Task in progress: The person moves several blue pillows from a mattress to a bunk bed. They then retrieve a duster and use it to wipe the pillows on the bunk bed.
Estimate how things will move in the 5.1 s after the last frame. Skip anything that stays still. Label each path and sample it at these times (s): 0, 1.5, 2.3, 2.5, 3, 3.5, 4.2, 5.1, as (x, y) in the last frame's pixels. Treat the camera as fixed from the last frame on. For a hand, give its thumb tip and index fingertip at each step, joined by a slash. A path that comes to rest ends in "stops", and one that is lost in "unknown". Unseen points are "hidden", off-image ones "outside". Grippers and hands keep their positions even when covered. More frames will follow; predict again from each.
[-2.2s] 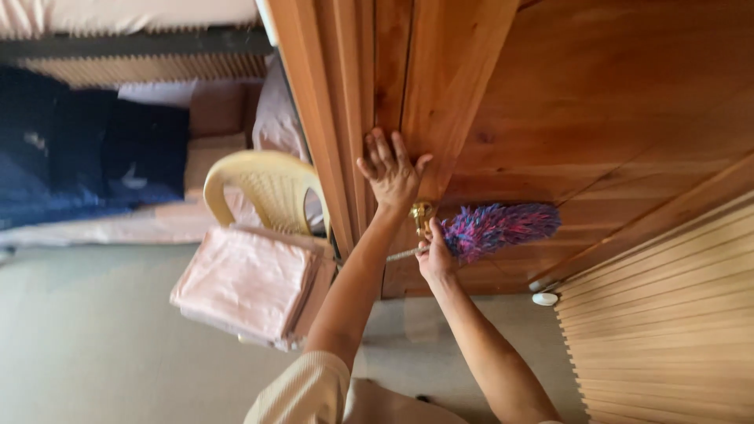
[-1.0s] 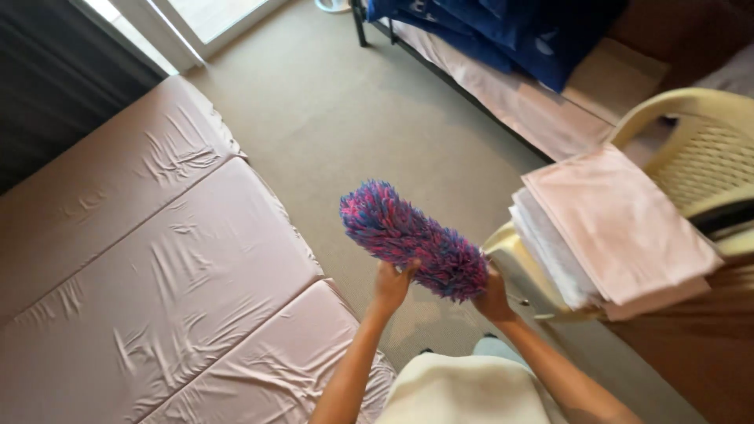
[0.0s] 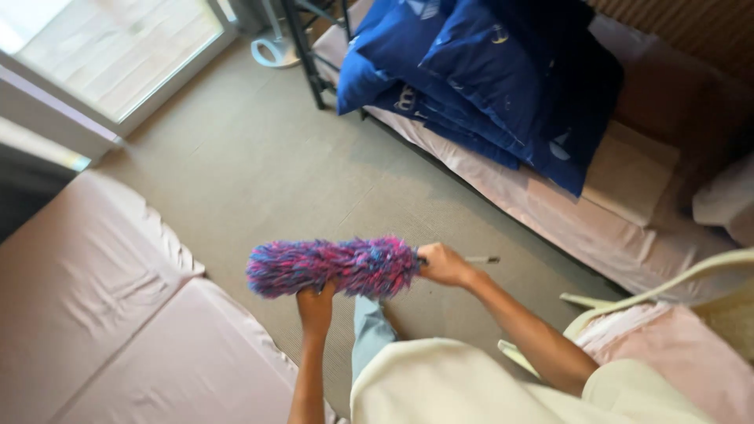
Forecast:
pink and purple fluffy duster: (348, 266) (568, 76) (364, 46) outside outside outside (488, 46) (588, 134)
blue sailboat-print pillow: (495, 59) (494, 65) (423, 61) (420, 65) (415, 78) (405, 89) (403, 72) (439, 168)
left hand: (336, 280)/(335, 282) outside/(466, 4) (348, 5)/(347, 16) (354, 11)/(353, 23) (355, 33)/(353, 37) (406, 1)/outside outside (429, 109)/(417, 129)
right hand: (413, 273)/(419, 269) (550, 102)/(537, 111) (409, 79)/(411, 89) (501, 35)/(496, 52) (486, 17)/(485, 33) (436, 47)/(437, 55) (446, 106)/(439, 122) (538, 192)/(524, 205)

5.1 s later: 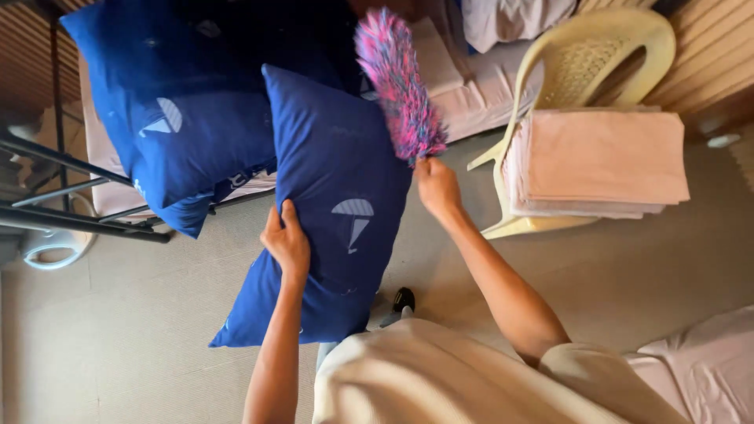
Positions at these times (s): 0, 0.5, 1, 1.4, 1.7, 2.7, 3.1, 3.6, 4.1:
pink and purple fluffy duster: (403, 97) (337, 119) (192, 209) (278, 181) (295, 145) (128, 283) (153, 219) (101, 141) (162, 166)
blue sailboat-print pillow: (330, 212) (302, 227) (236, 244) (167, 280) (180, 262) (297, 277) (186, 277) (172, 223) (158, 202)
left hand: (285, 199)/(293, 221) (252, 226)/(269, 246) (128, 282)/(132, 266) (64, 305)/(73, 286) (89, 294)/(117, 273) (159, 276)/(150, 277) (88, 297)/(114, 283) (94, 235)/(105, 223) (64, 221)/(74, 215)
right hand: (418, 166)/(418, 180) (399, 212)/(403, 227) (315, 277)/(327, 284) (318, 263)/(324, 272) (329, 224)/(336, 233) (246, 359)/(266, 355) (239, 319)/(260, 326) (227, 203)/(250, 215) (252, 194)/(263, 198)

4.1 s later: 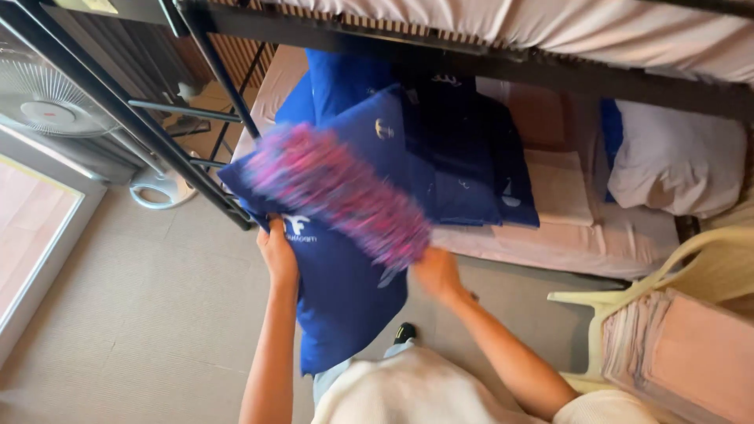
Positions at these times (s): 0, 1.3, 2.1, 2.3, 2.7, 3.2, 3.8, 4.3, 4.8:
pink and purple fluffy duster: (351, 200) (372, 98) (487, 149) (402, 140) (481, 155) (519, 210) (464, 157) (364, 138) (494, 212)
blue sailboat-print pillow: (348, 236) (360, 204) (361, 164) (351, 162) (361, 165) (376, 160) (375, 161) (373, 151) (371, 147)
left hand: (273, 219)/(283, 218) (252, 196)/(225, 169) (270, 148)/(270, 145) (278, 145)/(279, 144) (273, 144)/(275, 143) (276, 125)/(271, 133) (302, 136)/(289, 146) (303, 173)/(290, 170) (292, 160)/(290, 165)
right hand: (415, 258)/(418, 265) (405, 197)/(429, 216) (478, 211)/(477, 219) (408, 211)/(405, 214) (455, 218)/(451, 223) (487, 231)/(480, 238) (461, 221)/(459, 227) (370, 211)/(371, 214) (456, 239)/(445, 244)

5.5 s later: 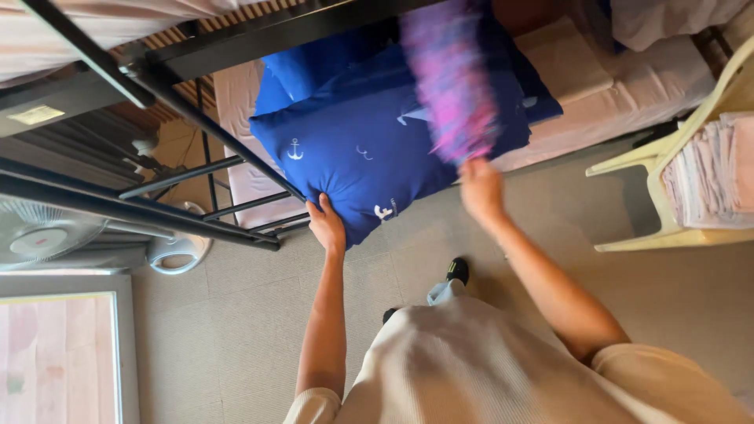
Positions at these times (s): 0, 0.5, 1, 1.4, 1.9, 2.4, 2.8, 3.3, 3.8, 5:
pink and purple fluffy duster: (454, 88) (533, 119) (510, 65) (519, 77) (520, 88) (546, 145) (457, 192) (487, 210) (426, 103) (533, 99)
blue sailboat-print pillow: (383, 135) (390, 139) (404, 117) (411, 124) (408, 137) (422, 126) (430, 108) (414, 119) (406, 130) (408, 134)
left hand: (324, 194)/(318, 199) (333, 195)/(323, 201) (412, 113)/(383, 87) (404, 99)/(379, 88) (403, 107)/(374, 101) (481, 115)/(458, 135) (440, 176)/(422, 186) (394, 119)/(377, 104) (408, 147)/(383, 123) (334, 161)/(302, 154)
right hand: (468, 166)/(465, 176) (518, 169)/(511, 178) (506, 125)/(498, 136) (534, 132)/(527, 141) (529, 154)/(520, 163) (513, 162)/(492, 180) (480, 126)/(471, 150) (493, 147)/(494, 161) (466, 173)/(456, 182) (508, 138)/(509, 152)

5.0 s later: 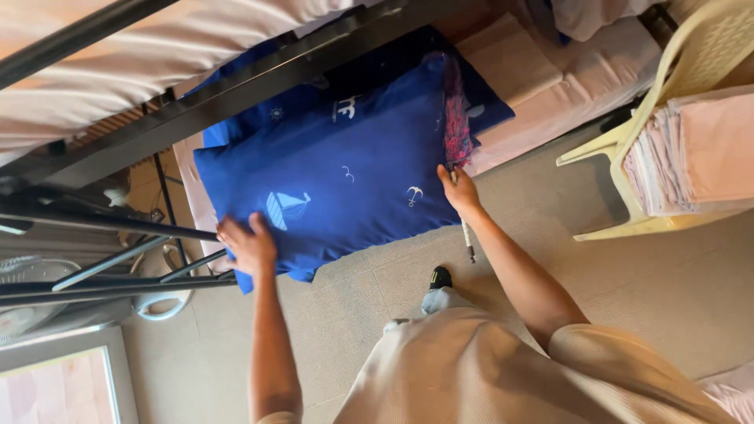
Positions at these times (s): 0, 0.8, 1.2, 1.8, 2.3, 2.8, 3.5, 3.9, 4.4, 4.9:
pink and purple fluffy duster: (456, 124) (476, 187) (568, 274) outside outside outside outside outside outside outside
blue sailboat-print pillow: (336, 177) (343, 184) (403, 196) (544, 218) (572, 180) (649, 171) (627, 154) (650, 106) (646, 124) (661, 128)
left hand: (265, 214)/(231, 212) (271, 279)/(306, 267) (319, 281)/(330, 268) (529, 268)/(532, 258) (574, 201)/(579, 195) (667, 177)/(677, 164) (726, 202)/(716, 184) outside (739, 174)/(709, 181) (719, 193)/(704, 188)
right hand: (436, 167)/(444, 177) (440, 232)/(435, 247) (527, 293)/(513, 307) outside/(734, 391) outside outside outside outside outside outside

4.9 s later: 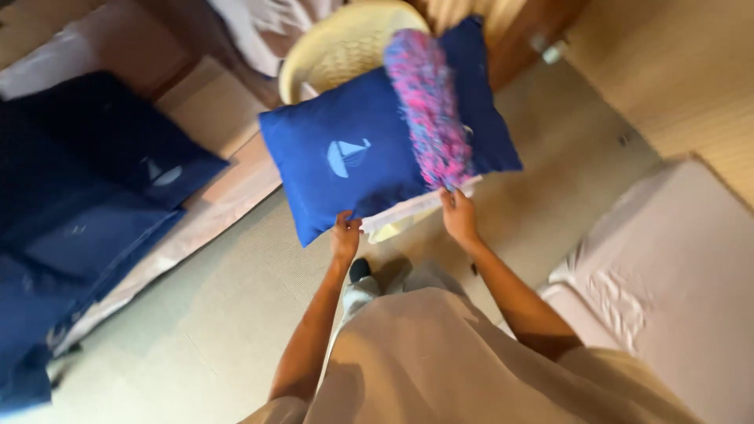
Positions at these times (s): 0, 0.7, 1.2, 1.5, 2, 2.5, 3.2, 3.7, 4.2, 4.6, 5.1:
pink and purple fluffy duster: (431, 118) (234, 276) outside outside outside outside outside outside outside outside outside
blue sailboat-print pillow: (383, 135) (378, 119) stops
left hand: (356, 219)/(353, 214) (243, 398)/(232, 391) outside outside outside outside outside outside outside outside outside
right hand: (443, 191)/(446, 201) (302, 295)/(305, 295) (106, 376)/(98, 366) (1, 312)/outside outside outside outside outside outside outside outside

